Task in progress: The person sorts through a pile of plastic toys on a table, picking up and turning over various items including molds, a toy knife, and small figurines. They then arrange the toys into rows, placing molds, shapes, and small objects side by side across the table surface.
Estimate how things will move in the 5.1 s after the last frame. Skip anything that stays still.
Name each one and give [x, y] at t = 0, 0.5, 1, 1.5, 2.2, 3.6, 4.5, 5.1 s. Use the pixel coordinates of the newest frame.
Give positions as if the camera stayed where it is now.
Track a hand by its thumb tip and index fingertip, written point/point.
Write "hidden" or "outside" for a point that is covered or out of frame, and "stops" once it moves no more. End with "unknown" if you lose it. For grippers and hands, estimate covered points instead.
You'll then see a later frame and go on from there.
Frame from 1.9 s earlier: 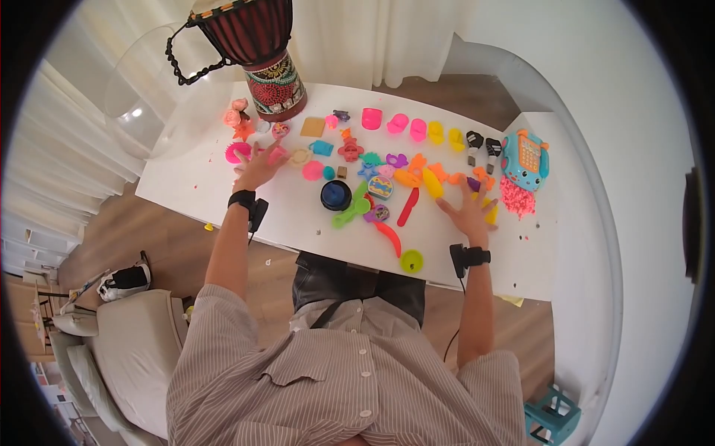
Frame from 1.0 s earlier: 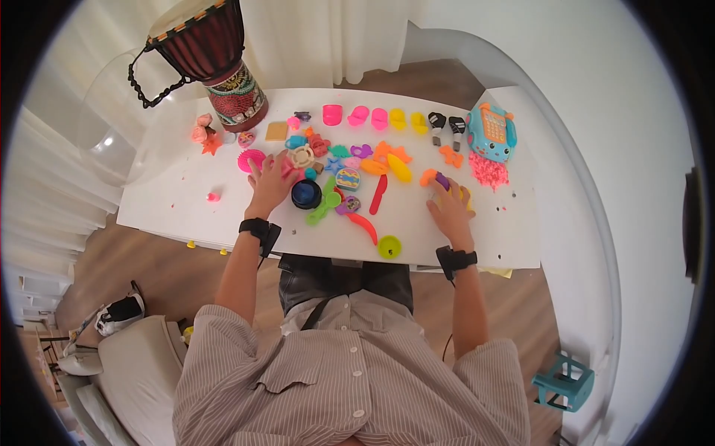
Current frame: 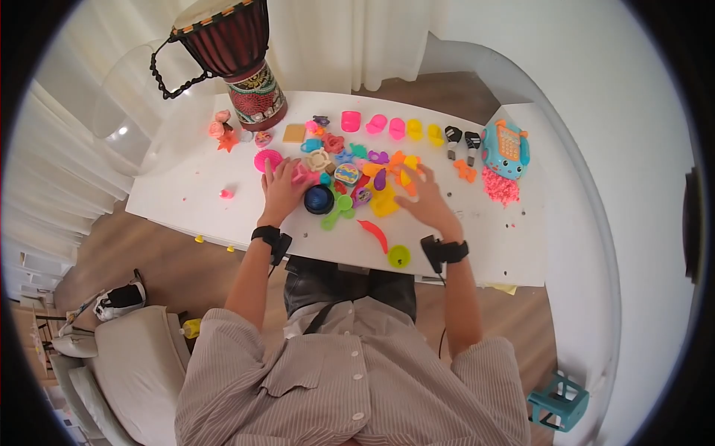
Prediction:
black toy sneaker: [452, 138] [451, 133] [381, 131] [299, 137] [294, 145] stops
black toy sneaker: [473, 143] [471, 138] [452, 131] [393, 139] [294, 161] [303, 168] stops
yellow toy slipper: [414, 129] [414, 129] [414, 129] [414, 129] [416, 124] hidden hidden [325, 158]
yellow toy slipper: [435, 135] [435, 135] [433, 130] [290, 164] hidden [288, 183] stops
pink toy slipper: [397, 128] [397, 128] [397, 128] [397, 128] [395, 128] [335, 122] [300, 139] hidden
pink toy slipper: [377, 124] [377, 124] [377, 124] [377, 124] [377, 124] [329, 133] hidden hidden
pink scoop-shaped mold: [351, 120] [351, 120] [351, 120] [351, 120] [351, 120] hidden [301, 135] [357, 132]
left hand: [313, 182]/[300, 159] [310, 181]/[297, 159] [311, 183]/[298, 161] [310, 184]/[280, 148] [293, 176]/[291, 155] [256, 195]/[249, 172] [289, 169]/[281, 154] [288, 139]/[278, 130]
right hand: [399, 200]/[404, 166] [431, 147]/[448, 125] [431, 137]/[437, 130] [299, 161]/[293, 153] [377, 143]/[383, 116] [328, 144]/[329, 129] [305, 149]/[306, 141] [385, 187]/[378, 149]

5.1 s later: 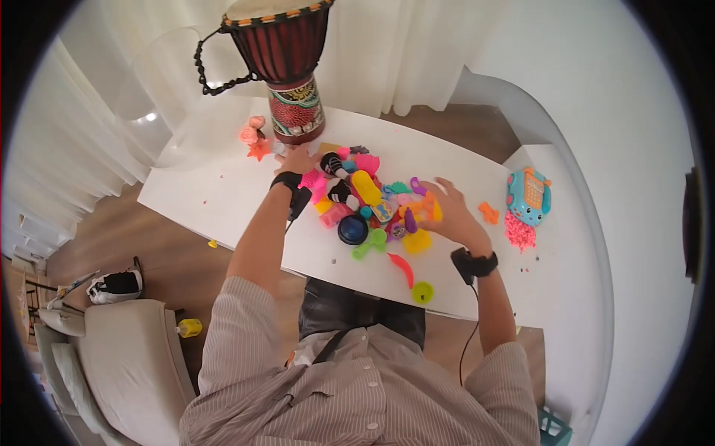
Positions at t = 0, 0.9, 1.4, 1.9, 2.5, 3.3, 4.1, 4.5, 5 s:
curved red toy knife: [403, 268] [403, 268] [403, 268] [403, 268] [403, 268] [403, 268] [403, 268] [399, 250] [393, 227]
purple toy eggplant: [410, 221] [410, 221] [410, 221] [410, 221] [410, 221] [410, 221] [452, 247] [428, 234] hidden
green plastic scoop: [370, 243] [370, 243] [370, 243] [359, 212] [346, 177] hidden hidden hidden hidden
purple duck cutter: [418, 186] [410, 176] stops
left hand: [322, 157]/[312, 146] [347, 182]/[352, 175] [355, 228]/[358, 208] [359, 255]/[370, 242] [343, 190]/[337, 174] [317, 167]/[319, 161] [319, 180]/[321, 157] [388, 274]/[410, 252] [384, 229]/[395, 218]
right hand: [421, 225]/[420, 187] [398, 220]/[403, 193] [401, 204]/[406, 191] [412, 201]/[414, 185] [421, 195]/[425, 183] [318, 176]/[317, 158] [406, 291]/[424, 246] [401, 268]/[412, 232] [407, 260]/[417, 236]

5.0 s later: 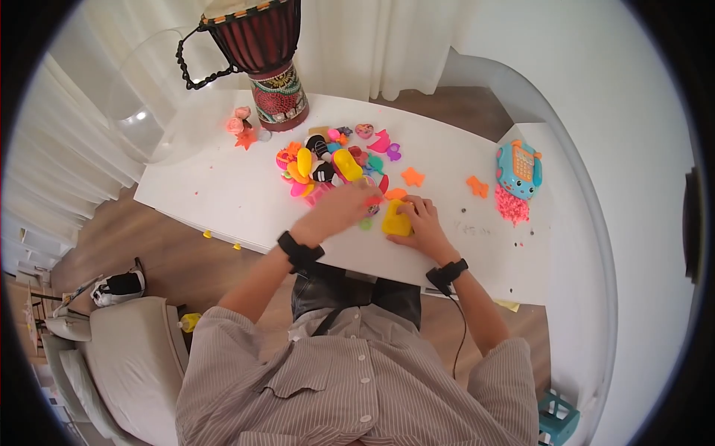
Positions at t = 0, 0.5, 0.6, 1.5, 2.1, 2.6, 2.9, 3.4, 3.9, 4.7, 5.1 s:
dark blue round jar: [338, 208] [338, 208] [338, 208] [338, 208] [338, 208] [326, 202] [322, 197] [311, 200] stops
curved red toy knife: [374, 201] [322, 131] stops
yellow square mold: [397, 220] [405, 214] [407, 208] [310, 157] [310, 157] [305, 154] [299, 152] stops
orange butterfly mold: [477, 186] [477, 186] [477, 186] [477, 186] [477, 186] [477, 186] [477, 186] [459, 177] hidden hidden [321, 146]
orange star mold: [412, 176] [412, 176] [412, 176] [412, 176] [412, 176] [412, 176] [412, 176] [412, 176] [391, 171] [301, 148] hidden
purple toy eggplant: hidden hidden hidden [336, 156] [330, 142] stops
left hand: [366, 203]/[376, 192] [313, 146]/[311, 135] [302, 145]/[299, 135] [273, 159]/[274, 149] [287, 155]/[290, 142] [288, 161]/[290, 147] [280, 157]/[282, 146] stops
right hand: [393, 236]/[401, 211] [398, 228]/[408, 208] [398, 222]/[409, 203] [336, 179]/[337, 144] [353, 225]/[376, 177] [324, 221]/[337, 172] [326, 216]/[335, 170] [432, 184]/[452, 165] [380, 173]/[393, 162] [292, 155]/[301, 141] [338, 178]/[349, 141]

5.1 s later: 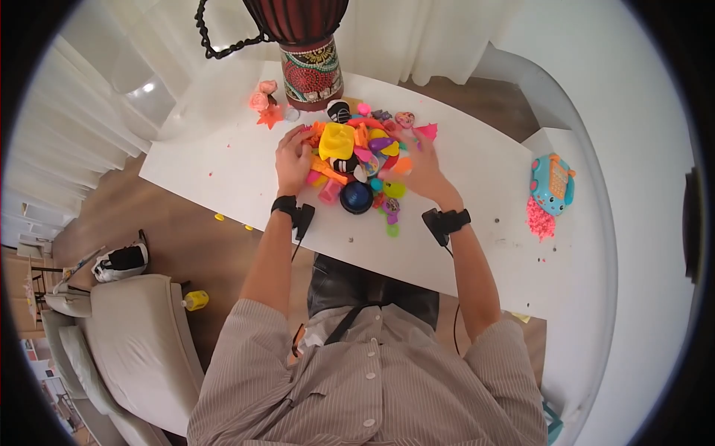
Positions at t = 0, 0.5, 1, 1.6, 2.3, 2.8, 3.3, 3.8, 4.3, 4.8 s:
yellow square mold: [336, 142] [336, 142] [336, 142] [339, 135] [337, 130] [339, 136] [349, 154] [373, 160] [371, 156] [364, 138]
black toy sneaker: [346, 165] [346, 165] [346, 165] [342, 167] [373, 189] [373, 189] [373, 189] [373, 189] [373, 189] [366, 183]
purple duck cutter: [424, 153] [408, 157] hidden hidden hidden [432, 163] stops
right hand: [378, 175]/[392, 134] [367, 214]/[373, 158] [373, 201]/[366, 175] [363, 185]/[357, 155] [372, 180]/[366, 147] [345, 174]/[340, 142] [370, 192]/[359, 162] [394, 205]/[391, 168] [361, 223]/[380, 175] [370, 196]/[368, 167]

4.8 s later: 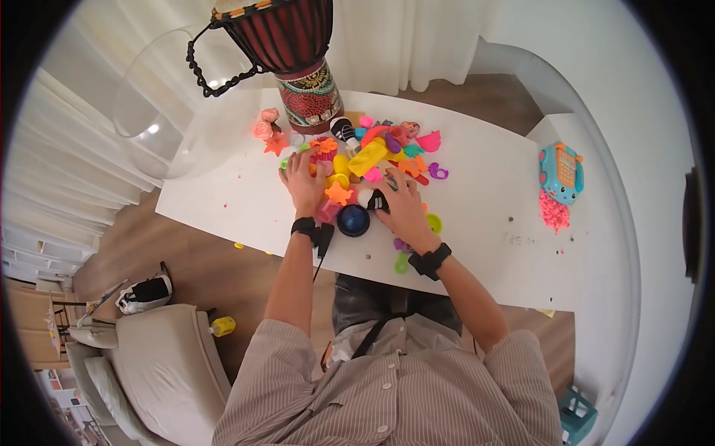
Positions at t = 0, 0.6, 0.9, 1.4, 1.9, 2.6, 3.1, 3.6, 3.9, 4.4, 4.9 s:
lime green cup: [432, 224] [432, 224] [432, 224] [427, 213] [424, 206] hidden hidden [446, 215] stops
yellow square mold: [369, 156] [369, 141] stops
black toy sneaker: [374, 201] [379, 199] [381, 198] [385, 196] [385, 180] stops
left hand: [323, 164]/[317, 148] [322, 163]/[326, 159] [322, 163]/[327, 159] [323, 160]/[326, 154] [336, 166]/[324, 147] [327, 163]/[326, 148] [330, 162]/[316, 142] [341, 171]/[333, 153] [327, 166]/[322, 150] [292, 170]/[296, 168] [285, 180]/[289, 178]
right hand: [381, 212]/[376, 184] [363, 197]/[331, 166] [353, 197]/[323, 168] [391, 229]/[380, 189] [381, 245]/[383, 202] [386, 216]/[396, 181] [396, 227]/[396, 200] [384, 215]/[379, 176] [430, 193]/[433, 160] [526, 194]/[523, 191] [524, 199]/[522, 194]

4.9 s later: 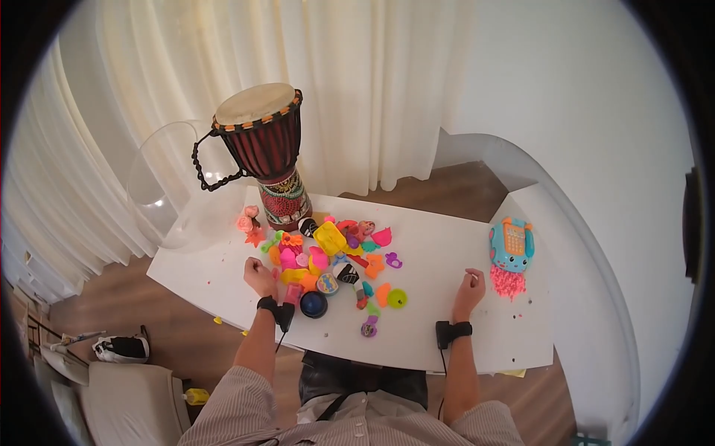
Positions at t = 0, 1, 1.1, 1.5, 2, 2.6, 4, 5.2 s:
left hand: [260, 266]/[263, 265] [264, 268]/[267, 267] [262, 268]/[266, 267] [223, 282]/[223, 281] [238, 397]/[238, 396] [256, 413]/[254, 411] [245, 289]/[245, 293] [244, 280]/[245, 284]

